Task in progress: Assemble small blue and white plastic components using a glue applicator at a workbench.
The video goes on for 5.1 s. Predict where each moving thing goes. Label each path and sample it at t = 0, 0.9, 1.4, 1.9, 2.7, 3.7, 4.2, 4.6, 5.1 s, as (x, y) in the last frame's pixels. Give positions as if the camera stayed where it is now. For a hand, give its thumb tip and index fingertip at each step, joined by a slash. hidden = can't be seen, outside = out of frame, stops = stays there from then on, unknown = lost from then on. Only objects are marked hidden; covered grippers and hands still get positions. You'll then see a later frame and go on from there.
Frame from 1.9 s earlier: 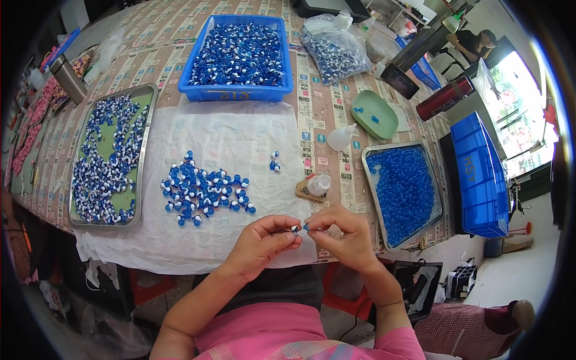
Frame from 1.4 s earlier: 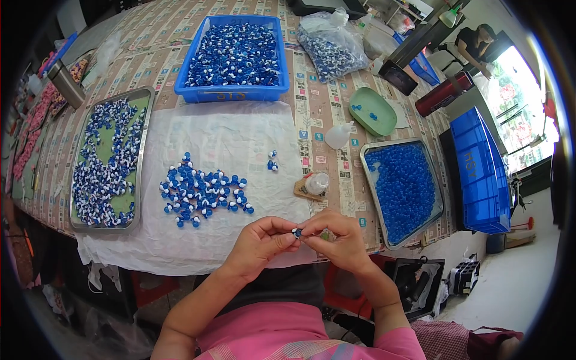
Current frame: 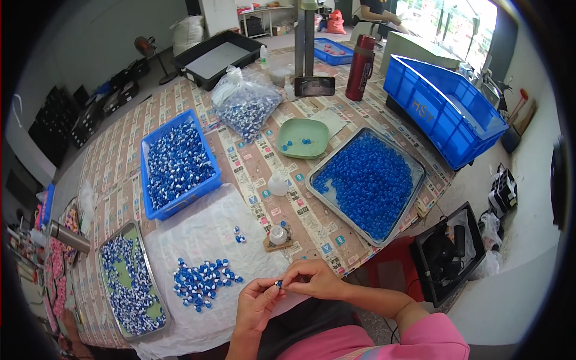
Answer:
blue and white plastic component: (278, 283) (468, 265) (480, 273) (480, 274) (491, 277) (493, 285) (485, 286) (486, 286) (487, 281)
translucent blue plastic cap: (280, 283) (468, 264) (480, 273) (480, 273) (491, 277) (494, 285) (486, 286) (487, 285) (487, 280)
right hand: (289, 287)/(286, 284) (471, 268)/(471, 264) (488, 273)/(487, 270) (488, 274)/(487, 271) (497, 277)/(497, 273) (495, 286)/(494, 282) (492, 286)/(491, 281) (494, 284)/(493, 280) (534, 252)/(536, 218)

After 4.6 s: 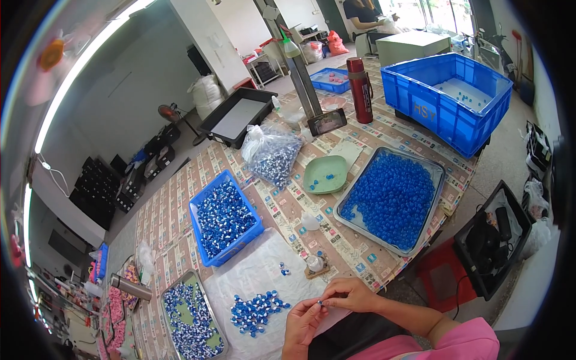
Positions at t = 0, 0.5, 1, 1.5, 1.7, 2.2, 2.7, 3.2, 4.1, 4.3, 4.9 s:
blue and white plastic component: (320, 303) (328, 299) (310, 297) (293, 299) (292, 304) (290, 304) (286, 298) (274, 310) (271, 310) (267, 309) (249, 311)
translucent blue plastic cap: (321, 302) (328, 298) (310, 296) (293, 298) (292, 303) (291, 303) (286, 298) (274, 310) (271, 309) (267, 308) (249, 311)
left hand: (315, 305)/(318, 301) (324, 307)/(325, 301) (308, 295)/(309, 294) (290, 300)/(291, 297) (286, 307)/(287, 301) (285, 307)/(285, 301) (285, 297)/(284, 295) (269, 313)/(270, 308) (267, 313)/(267, 308) (265, 311)/(263, 307) (252, 313)/(250, 309)
right hand: (327, 304)/(323, 299) (364, 284)/(358, 239) (451, 46)/(421, 22) (319, 323)/(300, 301) (303, 359)/(285, 348) (428, 256)/(455, 215) (368, 306)/(362, 311) outside outside outside outside

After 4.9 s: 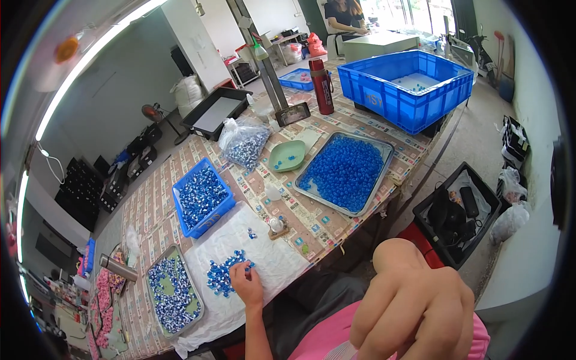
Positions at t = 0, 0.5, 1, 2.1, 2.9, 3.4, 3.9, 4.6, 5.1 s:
blue and white plastic component: (248, 267) (249, 274) (241, 271) (234, 268) (234, 266) (233, 265) hidden hidden hidden
translucent blue plastic cap: (248, 266) (249, 274) (241, 271) (234, 268) (234, 266) (233, 265) hidden hidden hidden
left hand: (252, 270)/(249, 264) (252, 275)/(250, 268) (246, 270)/(243, 264) (237, 270)/(234, 264) (238, 267)/(235, 261) (237, 267)/(233, 261) (243, 252)/(234, 243) (230, 256)/(225, 250) (232, 254)/(227, 246)
right hand: outside outside (428, 344)/(420, 351) (307, 319)/(296, 327) (236, 328)/(233, 329) (265, 344)/(264, 348) (281, 331)/(277, 333) (264, 296)/(261, 298) (271, 288)/(269, 278)

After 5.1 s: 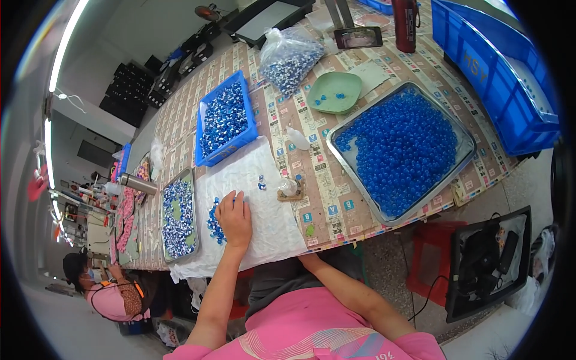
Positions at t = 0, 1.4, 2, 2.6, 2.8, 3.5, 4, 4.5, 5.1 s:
small cluster of blue and white parts: (262, 184) hidden hidden hidden hidden hidden hidden (266, 236) (264, 231)
left hand: (244, 206)/(239, 195) (258, 229)/(259, 224) (261, 235)/(262, 225) (262, 235)/(263, 225) (263, 235)/(264, 226) (265, 236)/(266, 228) (266, 238)/(267, 228) (265, 239)/(264, 227) (240, 238)/(235, 228)
right hand: (284, 246)/(286, 231) (288, 255)/(289, 249) (280, 259)/(281, 243) unknown

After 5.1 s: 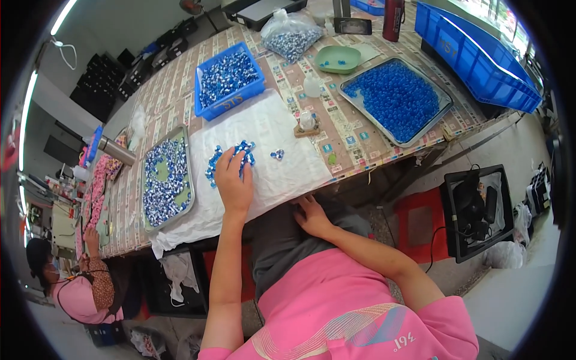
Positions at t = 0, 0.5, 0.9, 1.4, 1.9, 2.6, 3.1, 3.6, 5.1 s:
pile of assembled blue and white pieces: (227, 162) (214, 170) (221, 165) stops
left hand: (249, 166)/(244, 152) (241, 157)/(241, 152) (289, 182)/(290, 174) (333, 244)/(337, 240) (299, 289)/(331, 280) (194, 283)/(259, 259) (275, 213)/(296, 194) (280, 162)/(279, 150) (279, 154)/(279, 142)
right hand: (298, 214)/(295, 202) (290, 222)/(286, 210) (286, 221)/(283, 207) (289, 223)/(286, 205) (288, 219)/(284, 205) (288, 219)/(286, 207) (291, 223)/(289, 214) (363, 157)/(357, 150) (376, 114)/(371, 109)

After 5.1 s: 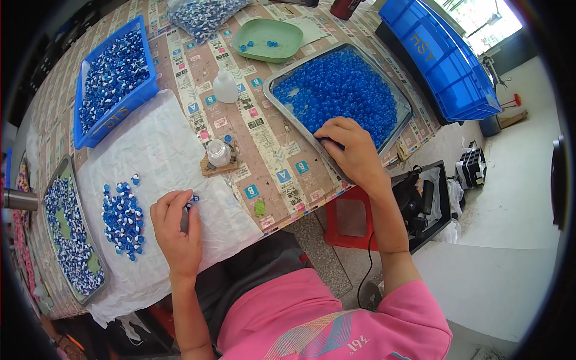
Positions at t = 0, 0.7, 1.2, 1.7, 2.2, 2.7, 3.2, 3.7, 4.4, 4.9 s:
blue and white plastic component: (195, 198) (195, 198) (194, 194) (200, 213) (222, 212) (219, 211) (209, 210) (209, 208) (201, 204) (200, 203)
translucent blue plastic cap: hidden (328, 141) (252, 200) (242, 198) (242, 198) (240, 199) (241, 192) (238, 147) (202, 122) (203, 164)
left hand: (192, 210)/(190, 195) (190, 206)/(187, 189) (191, 201)/(188, 192) (201, 220)/(197, 209) (217, 220)/(218, 203) (215, 221)/(214, 204) (198, 213)/(211, 198) (196, 207)/(208, 197) (191, 206)/(201, 193) (192, 208)/(198, 193)
right hand: (327, 142)/(322, 134) (331, 148)/(328, 137) (256, 212)/(251, 191) (250, 206)/(244, 197) (247, 206)/(241, 192) (248, 205)/(241, 192) (247, 200)/(242, 188) (246, 155)/(240, 143) (213, 120)/(203, 114) (219, 163)/(208, 157)

